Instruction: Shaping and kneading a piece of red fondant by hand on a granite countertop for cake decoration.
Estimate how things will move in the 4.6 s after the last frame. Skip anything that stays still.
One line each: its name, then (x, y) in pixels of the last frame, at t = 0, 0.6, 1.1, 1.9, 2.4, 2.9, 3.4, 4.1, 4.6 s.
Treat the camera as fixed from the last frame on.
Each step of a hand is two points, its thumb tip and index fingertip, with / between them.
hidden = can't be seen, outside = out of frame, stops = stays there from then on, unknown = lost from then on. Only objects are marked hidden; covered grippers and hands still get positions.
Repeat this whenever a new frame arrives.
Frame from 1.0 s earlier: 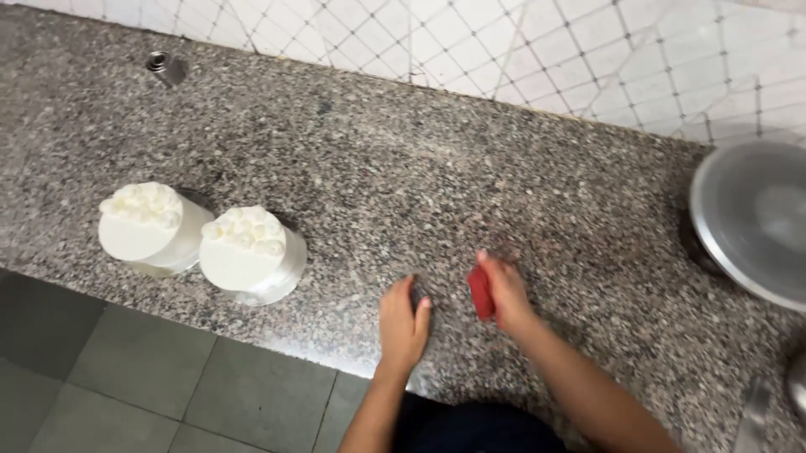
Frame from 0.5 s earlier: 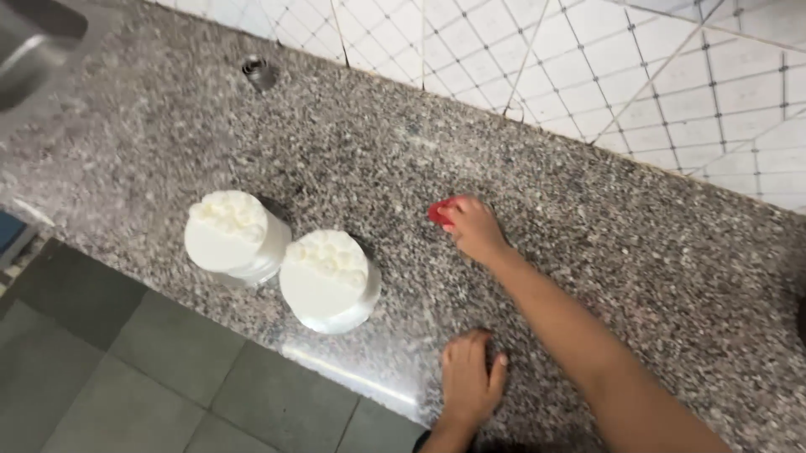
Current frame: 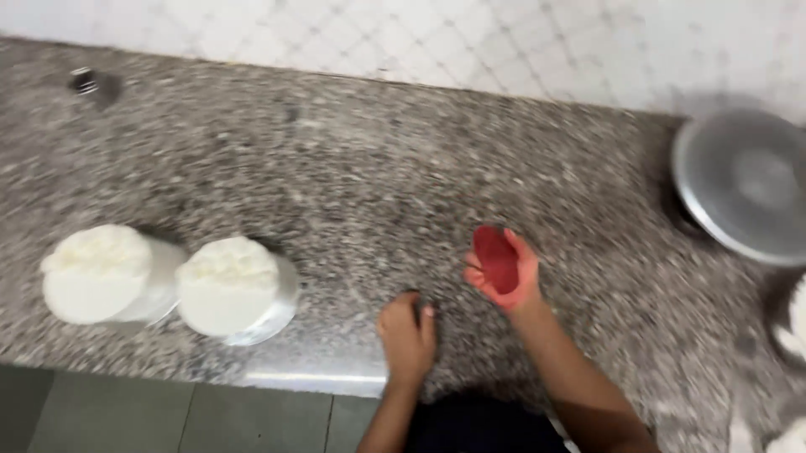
red fondant piece: (495, 259) (521, 332) (531, 334) (518, 314) (512, 304) (485, 320) (500, 321) (522, 322) (515, 327)
left hand: (429, 310)/(414, 294) (498, 295)/(533, 297) (537, 318)/(540, 308) (531, 306)/(524, 278) (521, 278)/(517, 263) (487, 320)/(488, 294) (498, 293)/(496, 268) (522, 292)/(529, 281) (558, 321)/(546, 285)
right hand: (511, 232)/(486, 232) (523, 316)/(527, 308) (583, 330)/(571, 305) (565, 321)/(567, 313) (564, 317)/(564, 310) (570, 321)/(570, 314) (544, 293)/(559, 268) (518, 336)/(513, 298) (544, 325)/(541, 307)

